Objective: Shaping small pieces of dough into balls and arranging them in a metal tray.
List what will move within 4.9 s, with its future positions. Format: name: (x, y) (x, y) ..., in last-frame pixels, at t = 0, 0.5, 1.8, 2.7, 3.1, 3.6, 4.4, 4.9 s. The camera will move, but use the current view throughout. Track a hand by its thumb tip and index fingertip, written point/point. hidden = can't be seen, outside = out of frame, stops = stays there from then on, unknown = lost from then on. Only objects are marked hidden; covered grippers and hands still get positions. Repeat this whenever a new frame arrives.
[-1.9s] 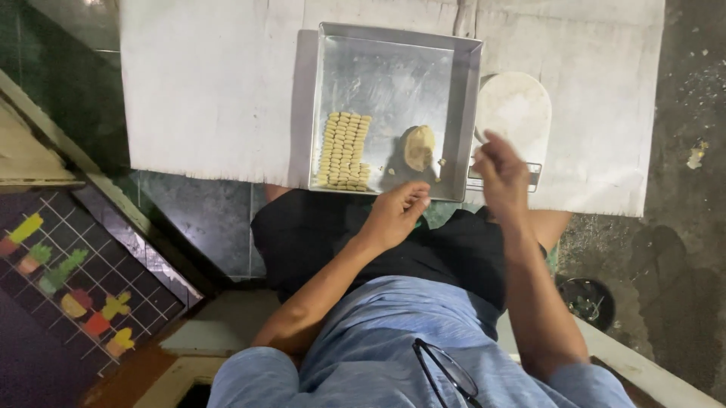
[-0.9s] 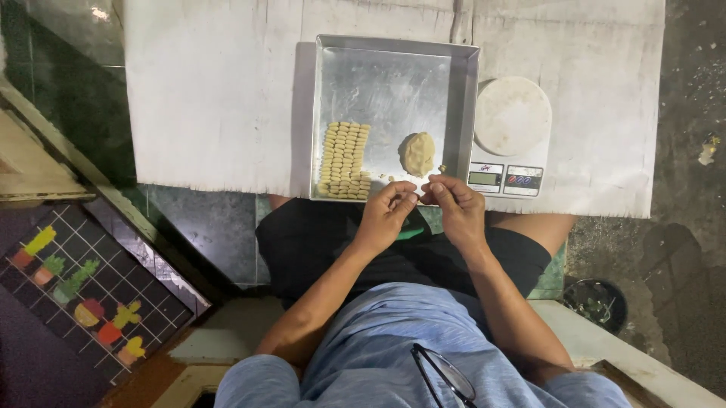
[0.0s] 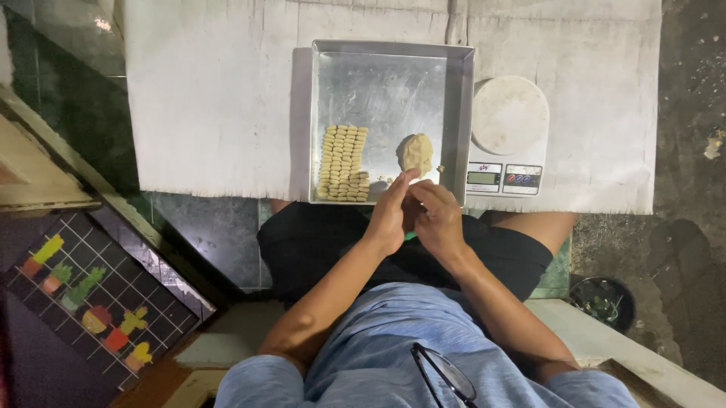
left hand: (404, 175)/(416, 169) (433, 185)/(433, 156) (493, 272)/(490, 192) (488, 274)/(481, 177) (483, 266)/(476, 175) (478, 266)/(476, 180) (471, 256)/(467, 168) (447, 218)/(442, 156)
right hand: (412, 194)/(404, 188) (449, 176)/(457, 146) (509, 203)/(475, 166) (486, 178)/(420, 167) (475, 178)/(415, 165) (478, 187)/(417, 177) (499, 182)/(436, 168) (472, 216)/(436, 182)

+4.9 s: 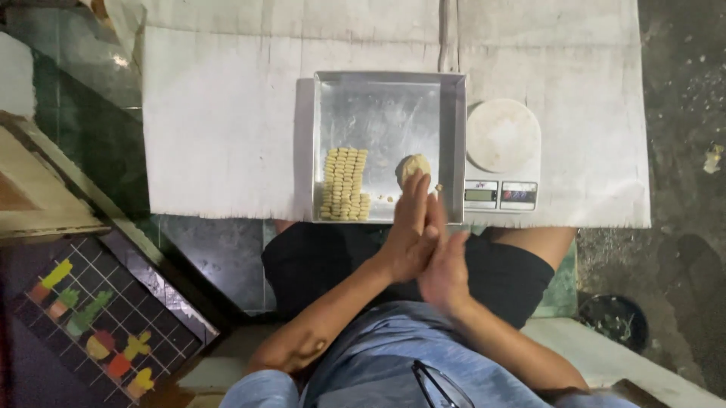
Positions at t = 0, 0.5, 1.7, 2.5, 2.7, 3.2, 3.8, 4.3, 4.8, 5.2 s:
small dough piece: hidden hidden hidden hidden hidden (406, 225) (416, 216) (395, 206) (378, 198) (367, 192)
left hand: (439, 233)/(434, 174) (389, 212)/(429, 196) (393, 208)/(424, 181) (408, 211)/(410, 176) (401, 213)/(422, 177) (370, 179)/(435, 164) (386, 197)/(404, 189) (315, 195)/(329, 187) (320, 200)/(334, 195) (328, 197)/(339, 192)
right hand: (466, 231)/(430, 199) (397, 271)/(410, 188) (418, 272)/(430, 189) (410, 260)/(426, 195) (423, 221)/(449, 161) (412, 230)/(421, 196) (410, 221)/(416, 215) (374, 195)/(373, 190) (369, 192)/(366, 190) (412, 193)/(408, 186)

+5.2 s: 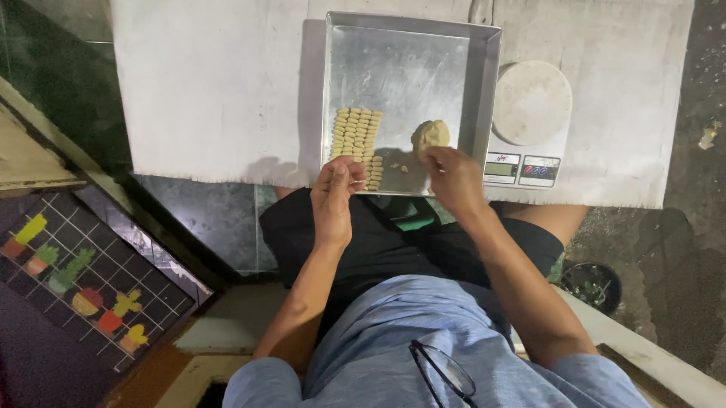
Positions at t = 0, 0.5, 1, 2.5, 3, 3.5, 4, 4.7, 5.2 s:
small dough piece: hidden hidden hidden hidden hidden (528, 116) (503, 141) (464, 182) (459, 179)
left hand: (341, 166)/(352, 159) (404, 158)/(404, 147) (445, 151)/(444, 145) (453, 166)/(447, 166) (451, 196)/(444, 176) (433, 202)/(435, 197) (443, 199)/(442, 189) (446, 192)/(444, 185) (448, 183)/(449, 182)
right hand: (427, 162)/(423, 154) (428, 167)/(440, 172) (435, 175)/(441, 173) (452, 174)/(452, 175) (533, 128)/(545, 113) (480, 171)/(479, 165) (531, 117)/(536, 112) (466, 176)/(466, 179) (457, 185)/(453, 173)

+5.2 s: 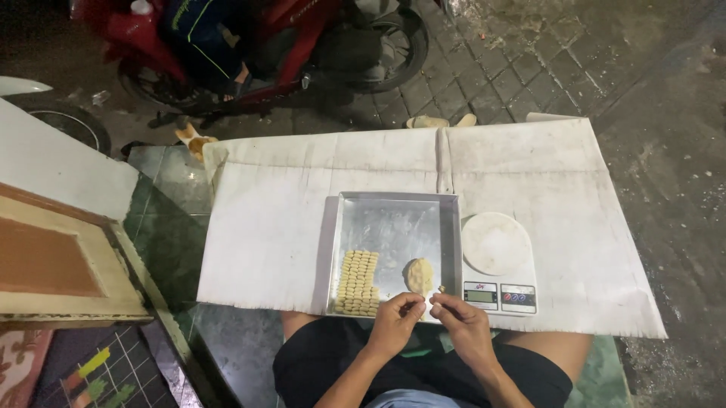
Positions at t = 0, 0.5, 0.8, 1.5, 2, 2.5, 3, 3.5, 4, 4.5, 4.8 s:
small dough piece: (429, 299) (421, 298) (417, 299) (411, 292) hidden hidden hidden hidden hidden hidden hidden
left hand: (424, 305)/(426, 304) (415, 300)/(418, 300) (411, 297)/(416, 297) (412, 290)/(417, 284) (395, 287)/(409, 261) (429, 302)/(428, 256) (412, 290)/(410, 246) (424, 310)/(421, 257) (419, 311)/(411, 261) (416, 309)/(410, 256) (403, 300)/(400, 253)
right hand: (435, 307)/(432, 298) (436, 298)/(430, 288) (423, 302)/(424, 297) (426, 284)/(429, 268) (419, 263)/(429, 233) (449, 271)/(440, 246) (446, 267)/(433, 241) (444, 286)/(415, 264) (439, 279)/(420, 256) (434, 280)/(421, 254) (435, 287)/(425, 259)

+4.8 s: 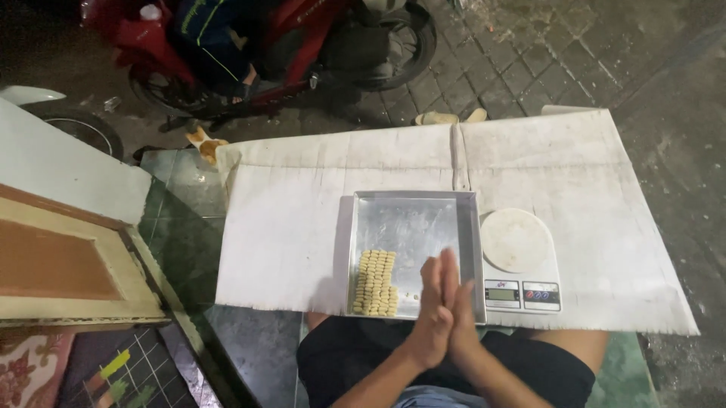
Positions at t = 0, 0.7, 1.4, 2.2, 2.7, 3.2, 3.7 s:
left hand: (431, 298)/(423, 250) (427, 301)/(423, 259) (410, 278)/(434, 252) (404, 271)/(434, 261) (438, 288)/(441, 280) (437, 304)/(432, 277) (437, 305)/(433, 281)
right hand: (461, 285)/(448, 256) (467, 288)/(439, 262) (435, 279)/(451, 246) (427, 307)/(423, 300) (435, 303)/(438, 290) (434, 310)/(429, 294) (435, 307)/(431, 297)

